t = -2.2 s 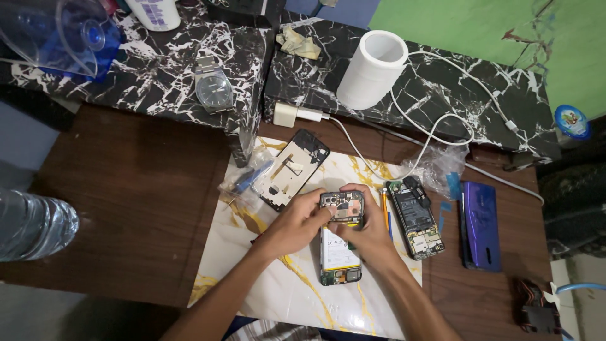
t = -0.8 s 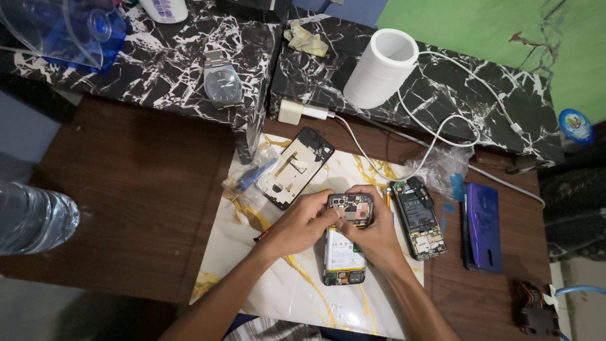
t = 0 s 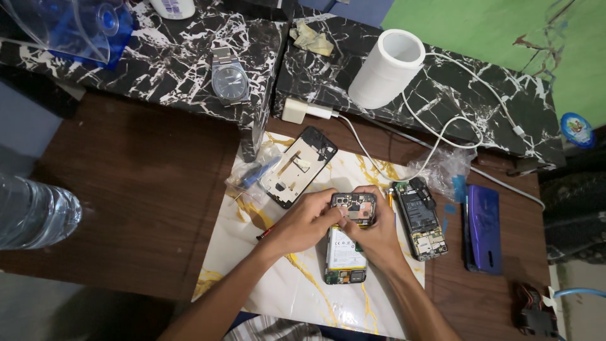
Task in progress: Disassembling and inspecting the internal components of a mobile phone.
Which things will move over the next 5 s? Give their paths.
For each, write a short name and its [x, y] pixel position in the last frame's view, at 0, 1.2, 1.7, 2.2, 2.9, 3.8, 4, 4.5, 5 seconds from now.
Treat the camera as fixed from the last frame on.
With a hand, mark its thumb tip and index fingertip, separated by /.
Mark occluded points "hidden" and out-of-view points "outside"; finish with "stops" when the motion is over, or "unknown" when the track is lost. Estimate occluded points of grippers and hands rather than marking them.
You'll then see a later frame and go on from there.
left hand: [343, 211]/[344, 215] [344, 210]/[347, 211] [343, 209]/[346, 211] [344, 209]/[346, 214] [344, 208]/[347, 213] [337, 210]/[350, 201] [335, 227]/[352, 209] stops
right hand: [342, 221]/[352, 197] [342, 222]/[354, 197] [341, 220]/[354, 198] [341, 218]/[353, 196] [340, 218]/[353, 194] [348, 229]/[344, 219] stops

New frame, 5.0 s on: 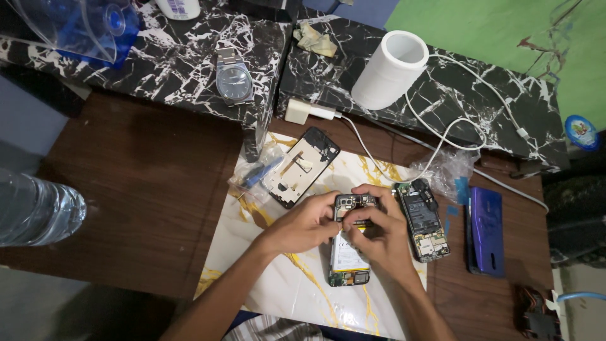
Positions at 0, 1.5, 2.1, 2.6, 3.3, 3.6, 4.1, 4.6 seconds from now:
opened smartphone with white and yellow battery: [352, 241] [350, 242] [347, 208] [363, 229] [366, 232] [367, 233] [366, 234] [365, 238]
left hand: [341, 228]/[355, 207] [347, 226]/[355, 206] [335, 203]/[332, 185] [343, 232]/[346, 218] [342, 234]/[350, 220] [343, 235]/[353, 222] [343, 240]/[352, 225] [341, 243]/[351, 230]
right hand: [349, 229]/[348, 223] [344, 225]/[353, 188] [348, 247]/[351, 185] [380, 255]/[360, 223] [383, 257]/[360, 225] [387, 257]/[362, 226] [385, 260]/[359, 231] [386, 262]/[360, 234]

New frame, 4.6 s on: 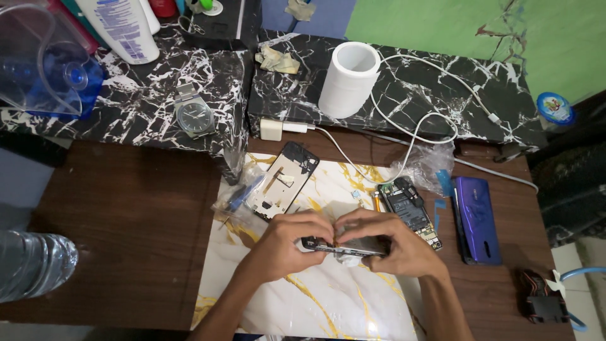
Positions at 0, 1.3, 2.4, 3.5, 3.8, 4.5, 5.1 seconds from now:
opened smartphone with white and yellow battery: [345, 246] [348, 249] [341, 210] [328, 253] [326, 256] [319, 254] [318, 255]
left hand: [321, 255]/[328, 241] [328, 256]/[332, 243] [332, 232]/[311, 180] [319, 236]/[328, 233] [321, 228]/[329, 230] [318, 221]/[324, 228] [316, 222]/[323, 227]
right hand: [369, 268]/[339, 243] [375, 268]/[340, 247] [347, 248]/[353, 181] [341, 236]/[334, 226] [340, 234]/[331, 226] [354, 219]/[350, 220] [351, 234]/[344, 205]

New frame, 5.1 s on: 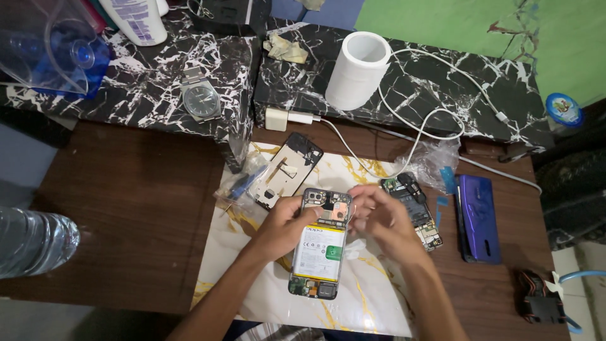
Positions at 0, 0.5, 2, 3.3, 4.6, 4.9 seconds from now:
left hand: [319, 211]/[327, 216] [321, 215]/[325, 222] [341, 228]/[334, 206] [340, 225]/[330, 207] [339, 221]/[333, 202] [339, 222]/[332, 200]
right hand: [354, 224]/[348, 195] [350, 226]/[347, 209] [344, 216]/[346, 214] [348, 218]/[351, 203] [344, 217]/[348, 192] [345, 214]/[348, 192]

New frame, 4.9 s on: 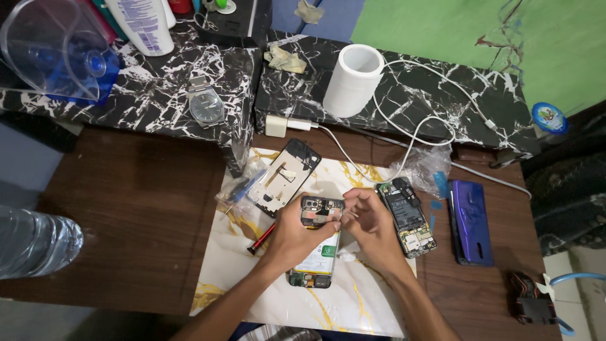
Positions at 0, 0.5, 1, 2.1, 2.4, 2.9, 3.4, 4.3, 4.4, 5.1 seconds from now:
left hand: [337, 226]/[330, 205] [337, 224]/[330, 204] [336, 222]/[330, 213] [335, 218]/[326, 210] [332, 215]/[323, 212] [330, 214]/[325, 212] [330, 216]/[319, 199] [338, 223]/[321, 210] stops
right hand: [342, 219]/[346, 198] [342, 222]/[341, 197] [347, 218]/[342, 203] [347, 217]/[346, 209] [344, 218]/[344, 210] [343, 217]/[342, 210] [348, 216]/[345, 214] [345, 214]/[340, 209] [346, 213]/[343, 207] [343, 217]/[342, 204]

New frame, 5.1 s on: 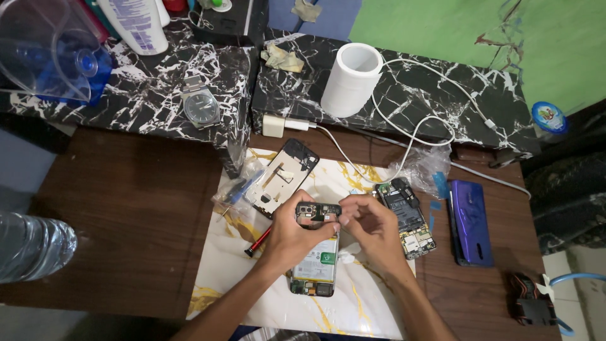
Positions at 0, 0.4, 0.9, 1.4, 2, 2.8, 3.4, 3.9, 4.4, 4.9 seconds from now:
left hand: [337, 227]/[318, 216] [332, 222]/[319, 218] [329, 220]/[312, 223] [329, 221]/[318, 224] [332, 223]/[314, 227] [331, 224]/[312, 227] [332, 226]/[313, 228] [333, 227]/[313, 229] [334, 227]/[314, 229] [338, 234]/[318, 219]
right hand: [342, 218]/[342, 205] [342, 237]/[335, 207] [338, 232]/[332, 206] [338, 228]/[332, 207] [339, 230]/[334, 209] [342, 227]/[336, 209] [340, 227]/[339, 209] [341, 228]/[341, 211] [342, 227]/[338, 212] [351, 230]/[342, 218]

